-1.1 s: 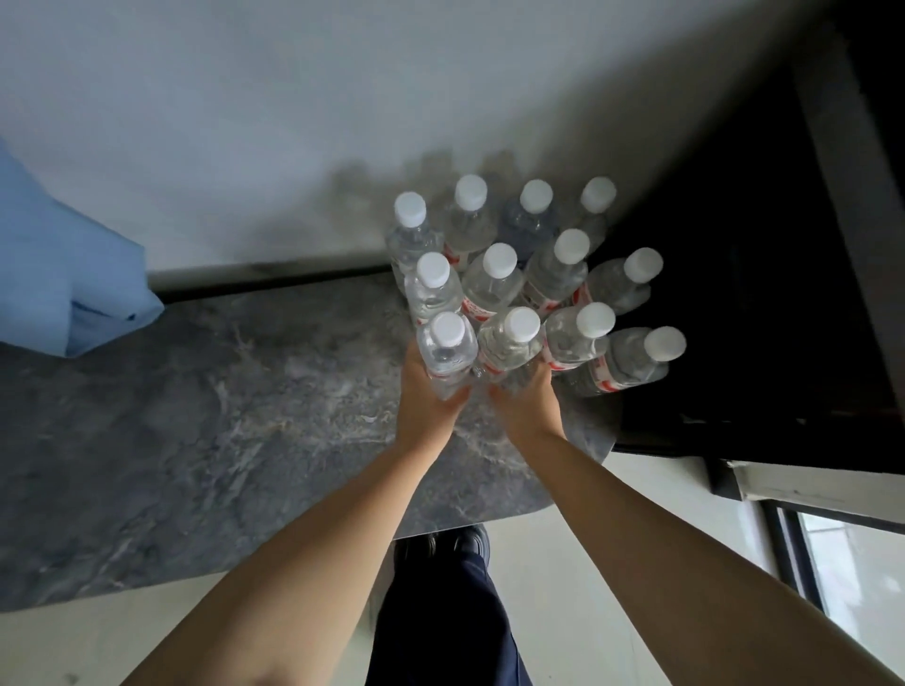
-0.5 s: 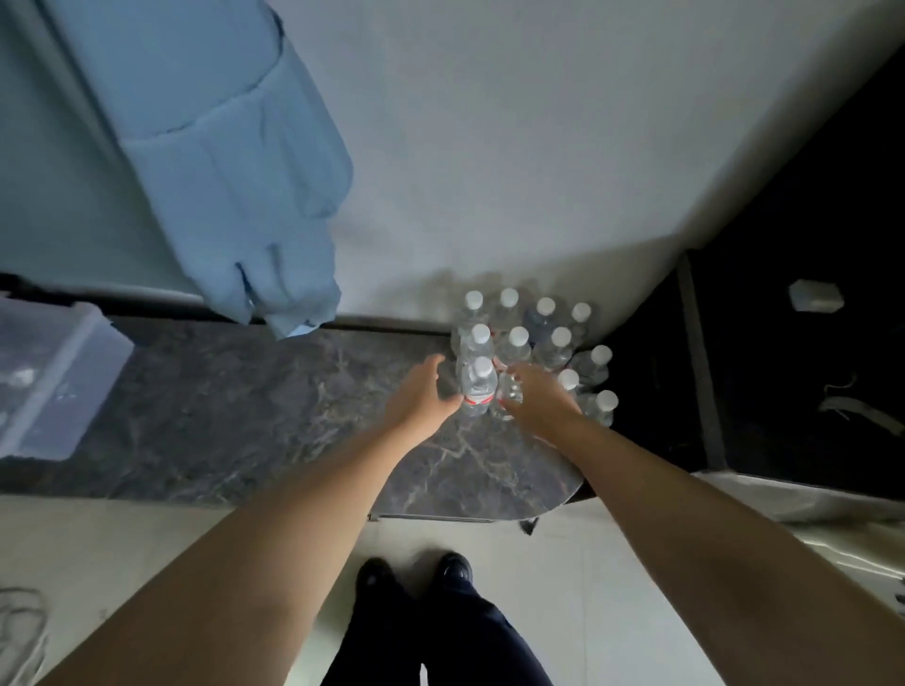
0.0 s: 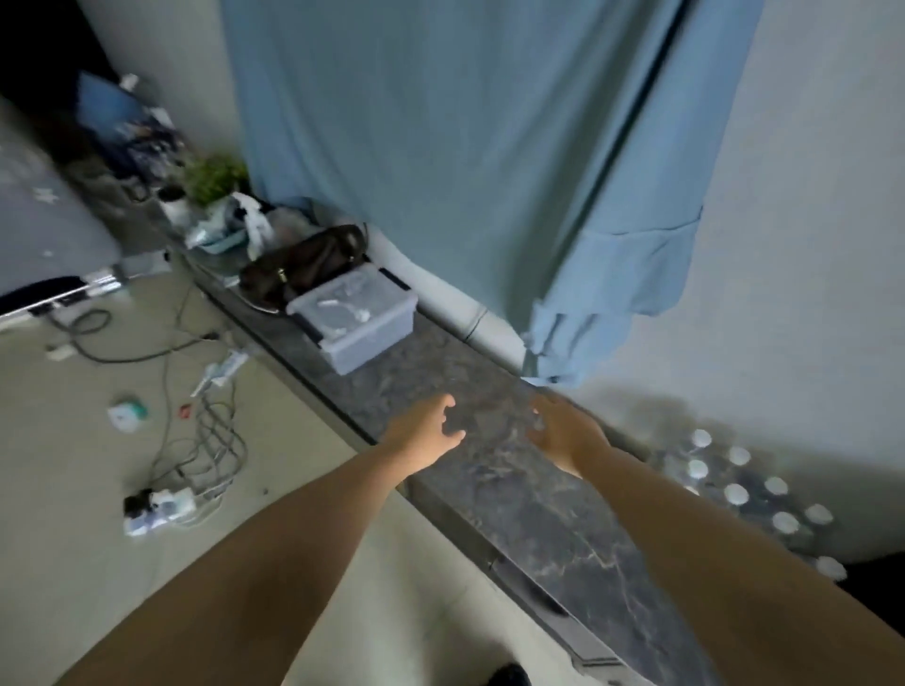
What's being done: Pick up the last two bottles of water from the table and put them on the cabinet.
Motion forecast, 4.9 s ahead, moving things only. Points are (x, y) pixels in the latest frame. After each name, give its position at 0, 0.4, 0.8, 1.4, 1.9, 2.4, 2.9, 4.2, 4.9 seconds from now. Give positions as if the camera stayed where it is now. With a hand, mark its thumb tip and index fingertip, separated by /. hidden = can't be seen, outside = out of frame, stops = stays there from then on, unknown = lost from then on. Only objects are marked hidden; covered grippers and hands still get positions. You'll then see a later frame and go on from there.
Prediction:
left hand: (464, 431)/(450, 403) (84, 517)/(73, 495) outside outside outside outside outside outside outside
right hand: (528, 423)/(528, 399) (190, 470)/(201, 448) outside outside outside outside outside outside outside

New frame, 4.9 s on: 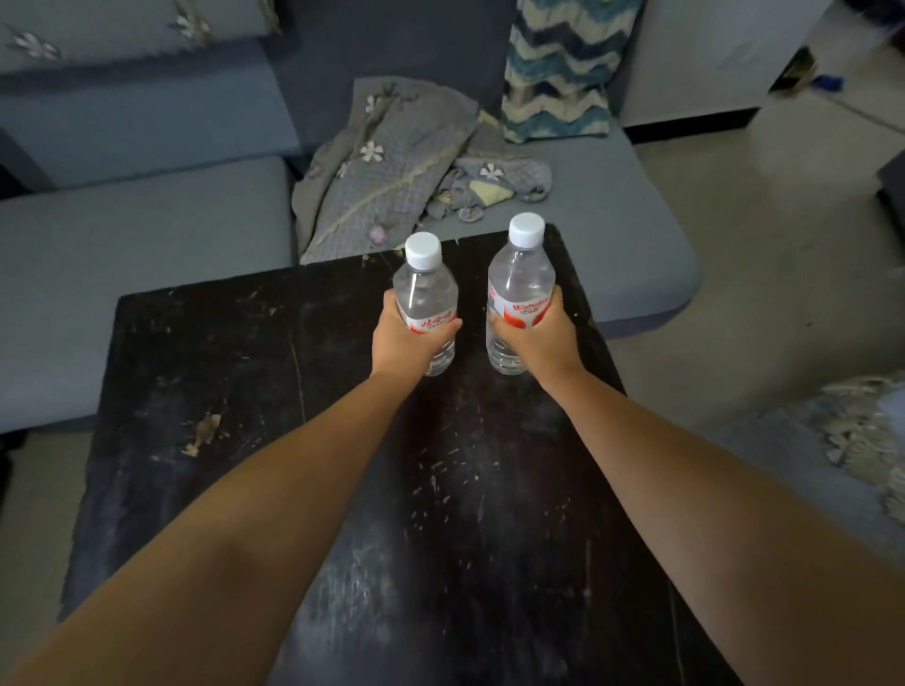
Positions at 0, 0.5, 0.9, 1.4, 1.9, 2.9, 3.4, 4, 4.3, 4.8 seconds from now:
clear water bottle with red label: (427, 307) (381, 491) outside outside hidden hidden hidden hidden hidden hidden
clear water bottle with red label: (519, 297) (524, 477) outside outside hidden hidden hidden hidden hidden hidden
left hand: (459, 324)/(417, 294) (416, 499)/(392, 456) outside/(443, 643) outside unknown
right hand: (491, 320)/(527, 284) (487, 481)/(529, 449) outside outside unknown

